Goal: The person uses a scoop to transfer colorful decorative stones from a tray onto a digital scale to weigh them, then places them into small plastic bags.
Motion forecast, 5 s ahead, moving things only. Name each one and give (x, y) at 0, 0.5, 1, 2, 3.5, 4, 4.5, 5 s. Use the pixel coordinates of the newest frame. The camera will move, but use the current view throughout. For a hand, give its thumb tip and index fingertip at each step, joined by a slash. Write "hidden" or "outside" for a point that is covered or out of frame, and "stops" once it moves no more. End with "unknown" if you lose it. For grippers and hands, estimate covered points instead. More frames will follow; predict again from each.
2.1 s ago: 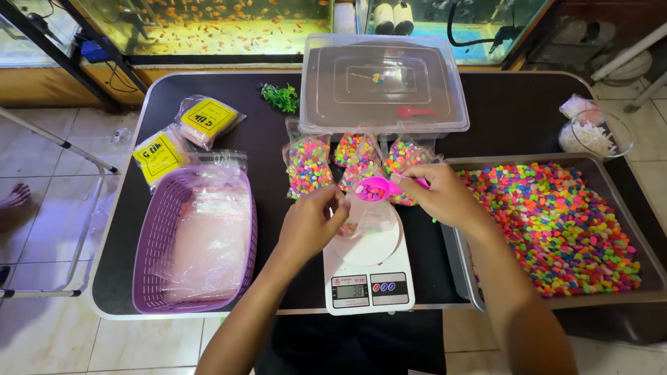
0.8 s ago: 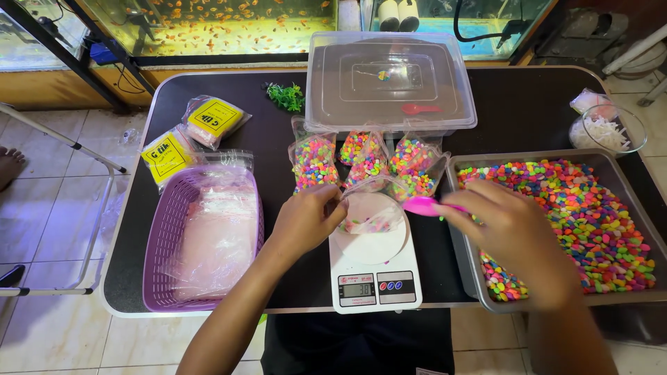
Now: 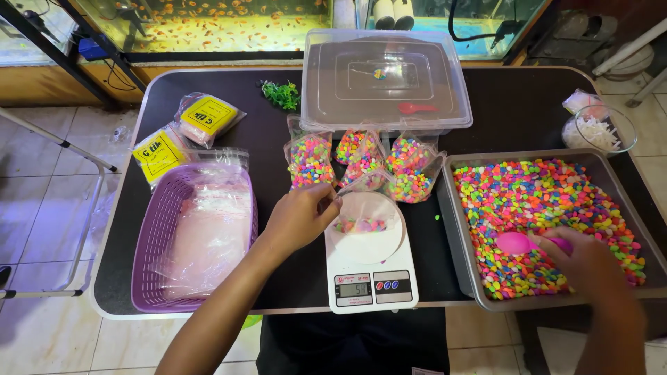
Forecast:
pink plastic scoop: (524, 244) (626, 224) (582, 221) (559, 233) (536, 218) (506, 202) (390, 184) (390, 191)
right hand: (537, 241)/(543, 248) (639, 224)/(646, 239) (588, 224)/(597, 238) (562, 234)/(568, 243) (551, 218)/(548, 233) (524, 201)/(515, 209) (401, 174)/(402, 186) (399, 185)/(401, 184)

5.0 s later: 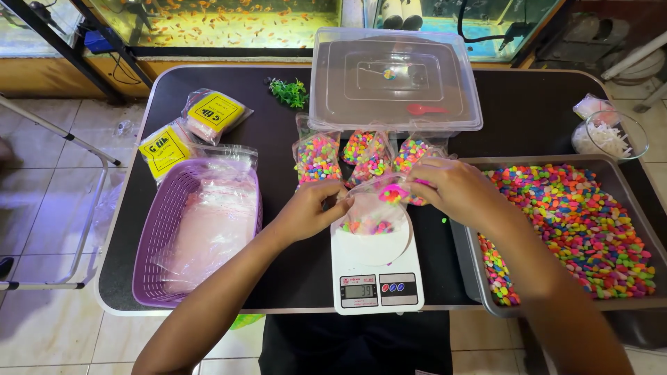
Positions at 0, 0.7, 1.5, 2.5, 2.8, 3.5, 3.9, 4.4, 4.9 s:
pink plastic scoop: (398, 192) (388, 219) (472, 197) (522, 196) (528, 218) (533, 220) (545, 219) (538, 217) (474, 200)
right hand: (408, 185)/(410, 185) (397, 216)/(401, 209) (492, 200)/(493, 194) (535, 206)/(537, 200) (537, 221)/(537, 234) (546, 219)/(538, 237) (561, 220)/(553, 236) (555, 219)/(547, 234) (496, 195)/(486, 203)

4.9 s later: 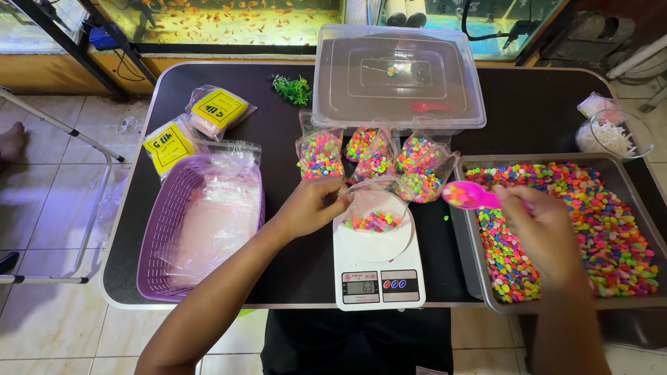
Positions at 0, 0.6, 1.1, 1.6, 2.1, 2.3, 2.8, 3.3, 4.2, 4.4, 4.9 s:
pink plastic scoop: (478, 197) (376, 202) (425, 211) (569, 195) (576, 199) (553, 196) (552, 203) (554, 203) (553, 209) (553, 207) (555, 204)
right hand: (500, 192)/(489, 200) (388, 207)/(393, 207) (431, 221)/(436, 215) (580, 190)/(591, 198) (571, 196)/(576, 201) (549, 207)/(553, 216) (561, 206)/(556, 208) (565, 200)/(558, 218) (567, 208)/(559, 211) (568, 205)/(559, 208) (570, 201)/(565, 219)

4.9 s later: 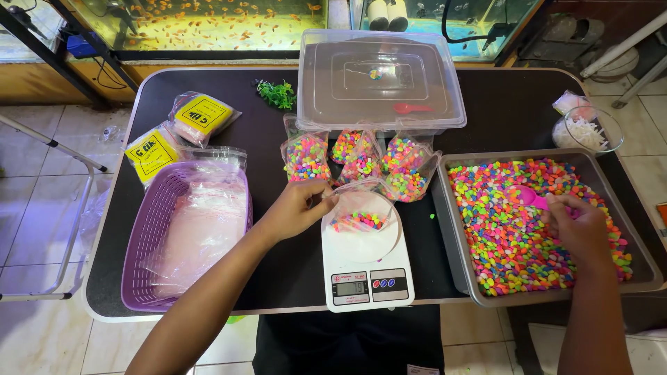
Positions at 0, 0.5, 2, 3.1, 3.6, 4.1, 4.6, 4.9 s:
pink plastic scoop: (535, 200) (536, 199) (441, 212) (528, 200) (516, 199) (510, 206) stops
right hand: (548, 197)/(544, 215) (555, 199)/(549, 207) (452, 225)/(454, 215) (534, 202)/(540, 204) (520, 203)/(518, 202) (517, 205)/(515, 208) (520, 201)/(520, 221) (518, 205)/(516, 218)

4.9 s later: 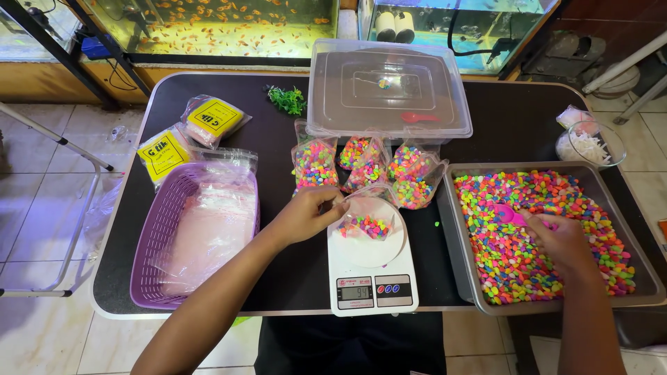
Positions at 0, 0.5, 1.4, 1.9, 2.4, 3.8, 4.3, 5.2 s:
pink plastic scoop: (515, 218) (522, 209) (498, 205) (395, 210) (398, 216) (538, 217) (523, 223) (518, 217)
left hand: (347, 205)/(336, 216) (347, 205)/(336, 215) (348, 205)/(336, 216) (348, 210)/(342, 215) (347, 209)/(340, 215) (352, 211)/(333, 218) (351, 209)/(333, 218) (357, 215)/(341, 219)
right hand: (523, 216)/(520, 229) (537, 211)/(527, 212) (517, 206)/(509, 203) (406, 200)/(405, 216) (402, 215)/(409, 221) (541, 212)/(549, 225) (529, 229)/(526, 234) (526, 213)/(522, 224)

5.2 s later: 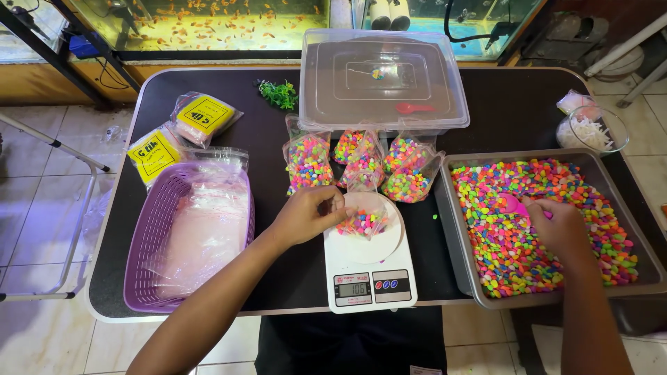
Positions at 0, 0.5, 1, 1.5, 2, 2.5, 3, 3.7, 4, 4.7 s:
pink plastic scoop: (518, 207) (532, 203) (533, 204) (531, 203) (494, 201) (394, 210) (367, 212) (382, 220) (380, 218) (387, 216)
right hand: (526, 203)/(522, 214) (546, 203)/(541, 208) (548, 203)/(539, 220) (545, 205)/(537, 219) (510, 200)/(503, 215) (410, 202)/(406, 213) (372, 218)/(381, 220) (394, 219)/(398, 219) (389, 219)/(393, 222) (394, 220)/(402, 220)

